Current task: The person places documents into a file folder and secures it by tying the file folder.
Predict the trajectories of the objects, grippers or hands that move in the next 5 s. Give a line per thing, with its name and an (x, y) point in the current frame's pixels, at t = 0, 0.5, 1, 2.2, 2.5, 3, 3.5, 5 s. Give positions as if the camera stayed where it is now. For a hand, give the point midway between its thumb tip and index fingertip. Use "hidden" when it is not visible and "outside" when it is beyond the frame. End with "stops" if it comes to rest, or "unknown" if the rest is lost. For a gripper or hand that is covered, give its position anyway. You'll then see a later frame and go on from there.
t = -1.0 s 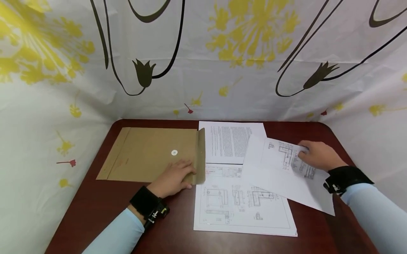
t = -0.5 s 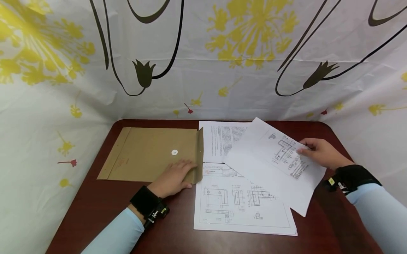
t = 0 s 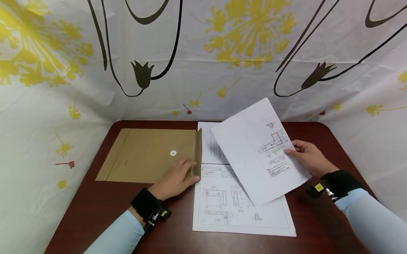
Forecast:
white sheet with small technical drawing: (261, 152) (245, 140) (239, 134) (236, 136) (230, 139) (227, 145) (237, 148) (232, 145)
left hand: (199, 172) (211, 170) (204, 155) (204, 159) (199, 157) (193, 153) (194, 160) (193, 178)
right hand: (288, 149) (269, 146) (258, 151) (267, 148) (265, 151) (266, 155) (275, 157) (266, 150)

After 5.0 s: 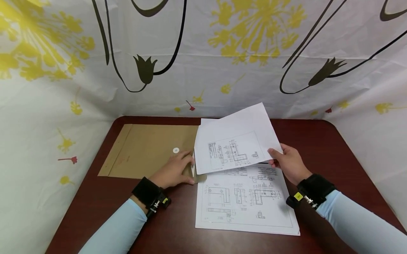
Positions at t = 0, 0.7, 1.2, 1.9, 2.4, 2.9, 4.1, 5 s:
white sheet with small technical drawing: (236, 143) (235, 142) (234, 143) (228, 147) (225, 149) (221, 149) (201, 149) (201, 150)
right hand: (271, 148) (270, 149) (269, 148) (258, 157) (261, 156) (258, 160) (229, 162) (231, 162)

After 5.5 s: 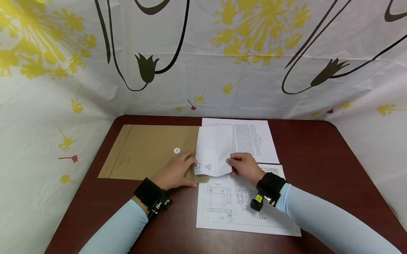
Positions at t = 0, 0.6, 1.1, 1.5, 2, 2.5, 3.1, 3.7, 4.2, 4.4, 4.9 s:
right hand: (230, 161) (226, 162) (225, 161) (224, 161) (212, 161) (214, 159) (207, 159) (203, 158) (200, 159) (196, 159) (200, 160)

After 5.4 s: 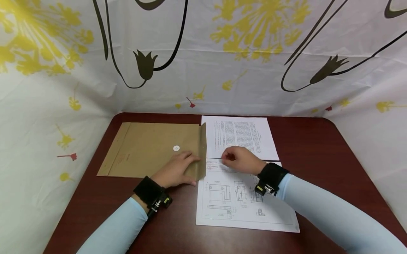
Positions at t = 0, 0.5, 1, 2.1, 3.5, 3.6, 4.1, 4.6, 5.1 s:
stack of large technical drawings: (245, 193) (245, 193) (245, 192) (256, 155) (237, 134) (236, 141) (236, 148) (233, 135) (226, 133)
left hand: (201, 172) (200, 170) (200, 169) (200, 170) (201, 143) (198, 143) (193, 137) (201, 149) (192, 143)
right hand: (225, 162) (251, 169) (256, 170) (278, 149) (257, 147) (261, 144) (274, 142) stops

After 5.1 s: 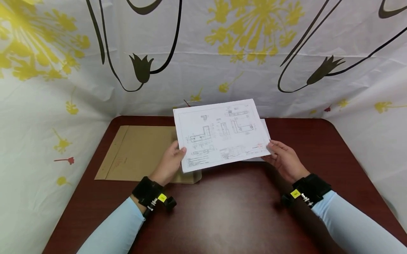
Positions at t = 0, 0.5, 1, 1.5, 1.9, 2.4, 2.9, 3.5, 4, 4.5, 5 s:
stack of large technical drawings: (222, 135) (228, 142) (235, 145) (238, 149) (236, 149) (230, 144) (230, 142) (231, 141) (231, 142) (230, 144) (230, 145)
left hand: (189, 145) (189, 146) (188, 154) (195, 174) (192, 177) (193, 177) (193, 177) (195, 178) (197, 180) stops
right hand: (269, 143) (262, 149) (268, 152) (271, 154) (269, 154) (261, 147) (262, 144) (262, 144) (262, 145) (262, 146) (260, 148)

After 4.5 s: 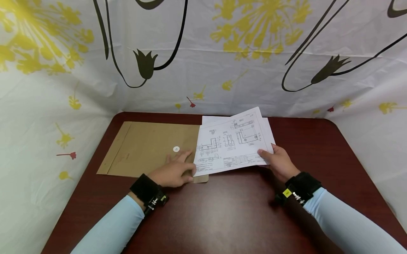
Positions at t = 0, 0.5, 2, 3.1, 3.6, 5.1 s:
stack of large technical drawings: (229, 143) (228, 145) (220, 149) (203, 149) stops
right hand: (260, 147) (259, 149) (256, 158) (224, 158) (219, 157) (203, 160)

